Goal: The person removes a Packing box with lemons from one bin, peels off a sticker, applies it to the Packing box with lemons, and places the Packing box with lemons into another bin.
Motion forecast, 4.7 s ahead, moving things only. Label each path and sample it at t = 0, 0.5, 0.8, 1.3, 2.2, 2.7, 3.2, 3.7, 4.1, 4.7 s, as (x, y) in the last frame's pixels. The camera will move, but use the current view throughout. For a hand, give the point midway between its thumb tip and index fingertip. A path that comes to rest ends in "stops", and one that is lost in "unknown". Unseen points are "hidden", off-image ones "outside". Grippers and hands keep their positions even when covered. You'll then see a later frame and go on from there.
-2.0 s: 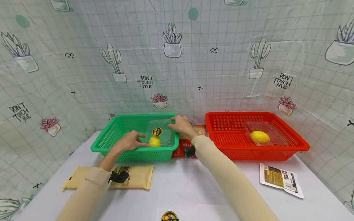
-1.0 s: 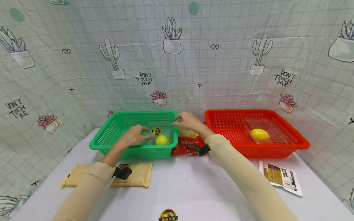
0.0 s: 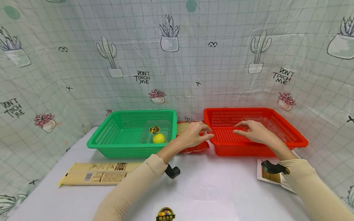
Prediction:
clear plastic box with lemon: (265, 127) (265, 127) (265, 127) (258, 129) (248, 128) (243, 128) (242, 125) (241, 121) (238, 120) (233, 123)
left hand: (213, 135) (235, 136) (240, 135) (241, 137) (243, 133) (240, 132) (237, 127) (232, 121) (226, 118) (220, 120)
right hand: (234, 130) (264, 127) (268, 128) (266, 130) (257, 128) (253, 129) (252, 126) (252, 119) (250, 113) (249, 107)

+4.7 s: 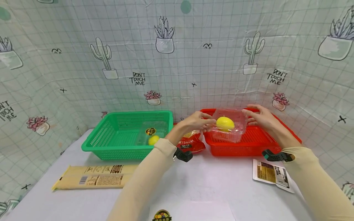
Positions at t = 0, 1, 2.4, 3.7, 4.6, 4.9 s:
clear plastic box with lemon: (228, 125) (210, 131) (192, 151) (191, 173) stops
left hand: (216, 121) (193, 119) (172, 136) (170, 156) stops
right hand: (244, 108) (225, 118) (213, 140) (210, 160) stops

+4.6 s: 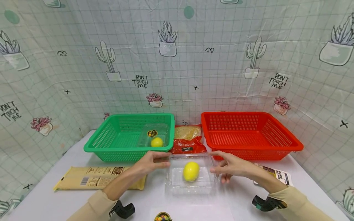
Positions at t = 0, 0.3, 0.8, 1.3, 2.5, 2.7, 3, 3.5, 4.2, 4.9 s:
round black and yellow sticker: (163, 217) (163, 217) (163, 217) (163, 217) (163, 217) (163, 218) (162, 219) (162, 218) (170, 203) (187, 171)
left hand: (172, 158) (172, 157) (167, 171) (162, 200) (162, 208) (161, 209) (161, 210) (161, 210) (162, 200) (176, 167)
right hand: (210, 161) (211, 160) (209, 168) (186, 199) (170, 217) (169, 217) (169, 216) (168, 212) (177, 196) (191, 167)

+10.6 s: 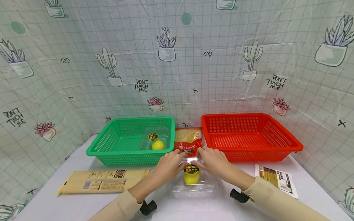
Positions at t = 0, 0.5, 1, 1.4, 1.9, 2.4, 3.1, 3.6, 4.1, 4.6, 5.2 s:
left hand: (189, 161) (188, 161) (188, 164) (188, 161) (188, 164) (189, 161) (188, 163) (189, 164) (183, 163) (173, 169) (173, 169)
right hand: (197, 161) (198, 161) (196, 164) (197, 162) (197, 164) (197, 162) (198, 163) (195, 165) (204, 164) (213, 170) (213, 173)

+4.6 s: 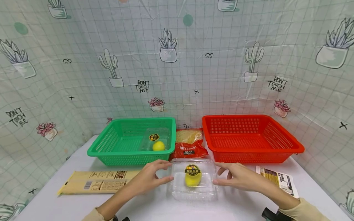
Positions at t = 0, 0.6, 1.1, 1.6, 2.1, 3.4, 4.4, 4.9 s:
clear plastic box with lemon: (193, 178) (192, 178) (193, 178) (193, 174) (195, 169) (168, 143) (145, 135) (139, 134)
round black and yellow sticker: (192, 170) (192, 170) (193, 170) (193, 165) (196, 162) (168, 134) (141, 127) (135, 125)
left hand: (174, 170) (174, 170) (174, 169) (173, 165) (172, 159) (148, 137) (127, 135) (124, 134)
right hand: (214, 171) (214, 174) (214, 174) (216, 170) (219, 167) (192, 137) (162, 119) (156, 117)

